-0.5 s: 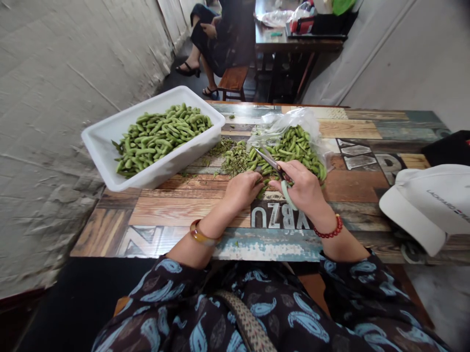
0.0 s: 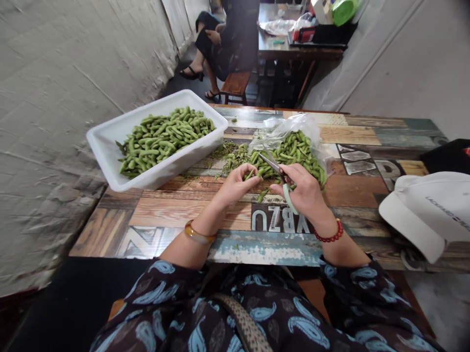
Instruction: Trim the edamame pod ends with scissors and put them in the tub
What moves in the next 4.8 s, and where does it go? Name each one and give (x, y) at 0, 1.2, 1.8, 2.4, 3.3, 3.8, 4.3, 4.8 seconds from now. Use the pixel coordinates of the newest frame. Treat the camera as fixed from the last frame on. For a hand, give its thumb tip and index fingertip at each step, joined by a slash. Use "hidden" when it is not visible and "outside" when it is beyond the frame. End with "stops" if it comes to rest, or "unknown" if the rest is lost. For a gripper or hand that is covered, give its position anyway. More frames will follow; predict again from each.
scissors with pale green handles: (282, 175) (275, 182) (276, 179) (276, 180) (279, 177) (275, 178) (273, 182) (274, 182)
left hand: (264, 178)/(258, 176) (266, 179)/(266, 179) (258, 171)/(252, 170) (259, 172)/(253, 173) (255, 182)/(255, 183) (262, 174)/(258, 174) (262, 177)/(259, 174) (264, 179)/(262, 176)
right hand: (272, 187)/(275, 168) (266, 194)/(266, 176) (266, 194)/(269, 172) (267, 193)/(268, 175) (270, 188)/(272, 170) (269, 191)/(269, 172) (267, 194)/(266, 174) (264, 198)/(265, 176)

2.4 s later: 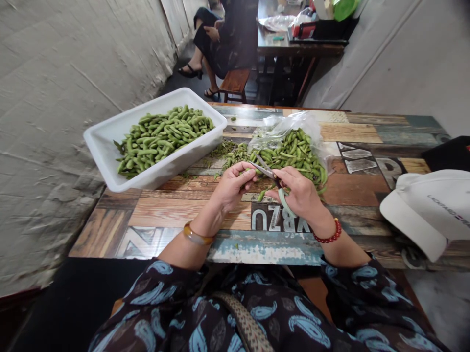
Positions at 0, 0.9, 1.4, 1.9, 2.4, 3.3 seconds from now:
left hand: (258, 172)/(253, 173) (254, 181)/(255, 182) (261, 173)/(258, 174) (262, 176)/(259, 174) (263, 178)/(262, 175) (253, 171)/(247, 167)

